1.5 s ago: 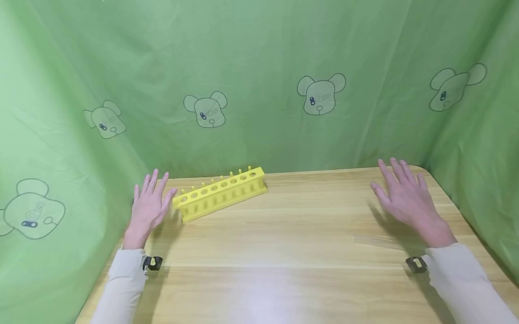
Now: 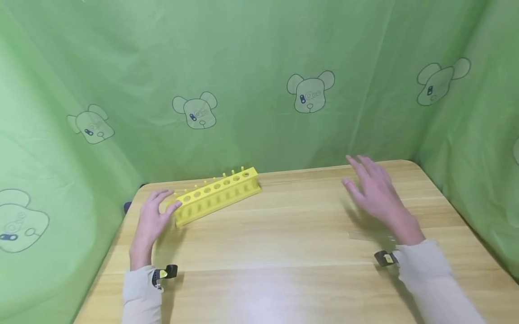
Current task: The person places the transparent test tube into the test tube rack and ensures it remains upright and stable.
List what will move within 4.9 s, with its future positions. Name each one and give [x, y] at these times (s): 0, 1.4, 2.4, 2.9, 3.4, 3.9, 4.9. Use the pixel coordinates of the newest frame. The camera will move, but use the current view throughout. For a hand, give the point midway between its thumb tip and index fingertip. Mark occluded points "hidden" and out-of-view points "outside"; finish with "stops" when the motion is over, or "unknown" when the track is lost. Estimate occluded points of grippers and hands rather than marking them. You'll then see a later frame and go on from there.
right hand: [357, 168] [332, 171] [318, 173] [309, 173] [303, 172] [295, 174] [283, 173]

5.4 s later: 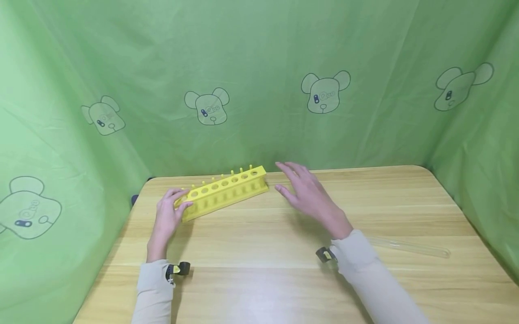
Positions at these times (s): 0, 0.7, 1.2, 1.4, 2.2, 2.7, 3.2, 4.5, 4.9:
right hand: [289, 174] [283, 176] [277, 176] [275, 176] [267, 177] [264, 177] [263, 176] [256, 177] [255, 178]

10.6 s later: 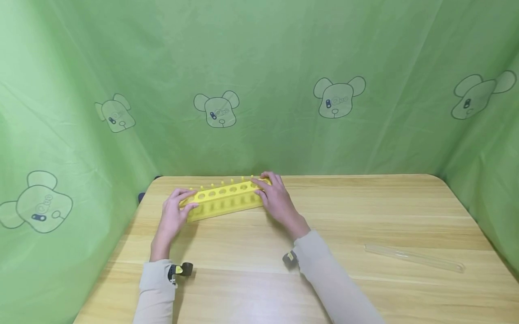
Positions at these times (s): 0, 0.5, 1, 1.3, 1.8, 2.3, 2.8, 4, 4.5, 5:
yellow test tube rack: [230, 197] [230, 198] [230, 198] [231, 198] [232, 198] [233, 199] [235, 199] [241, 200] [242, 200] [245, 201]
left hand: [211, 197] [211, 197] [211, 197] [212, 197] [213, 197] [214, 198] [216, 197] [222, 198] stops
right hand: [266, 184] [267, 185] [268, 186] [269, 186] [270, 187] [272, 187] [274, 187] [279, 188] [282, 189] [284, 190]

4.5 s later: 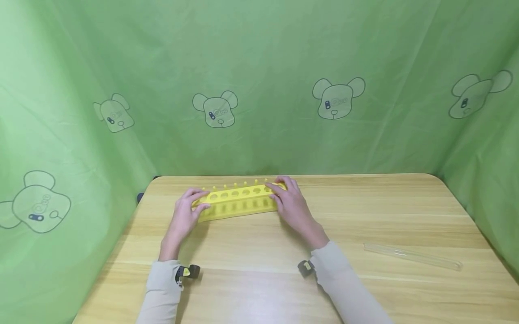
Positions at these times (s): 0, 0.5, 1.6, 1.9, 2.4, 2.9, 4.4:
yellow test tube rack: [242, 200] [244, 201] [250, 201] [252, 201] [255, 201] [258, 202] [265, 204]
left hand: [223, 197] [225, 198] [231, 198] [233, 198] [236, 199] [240, 199] [247, 201]
right hand: [281, 188] [283, 189] [289, 191] [291, 191] [295, 191] [298, 192] [307, 194]

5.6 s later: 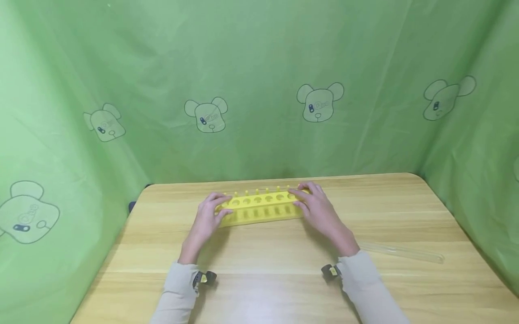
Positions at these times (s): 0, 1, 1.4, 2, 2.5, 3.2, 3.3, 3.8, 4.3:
right hand: [304, 195] [312, 197] [313, 198] [313, 199] [314, 200] [318, 199] [320, 198] [335, 198] [345, 203]

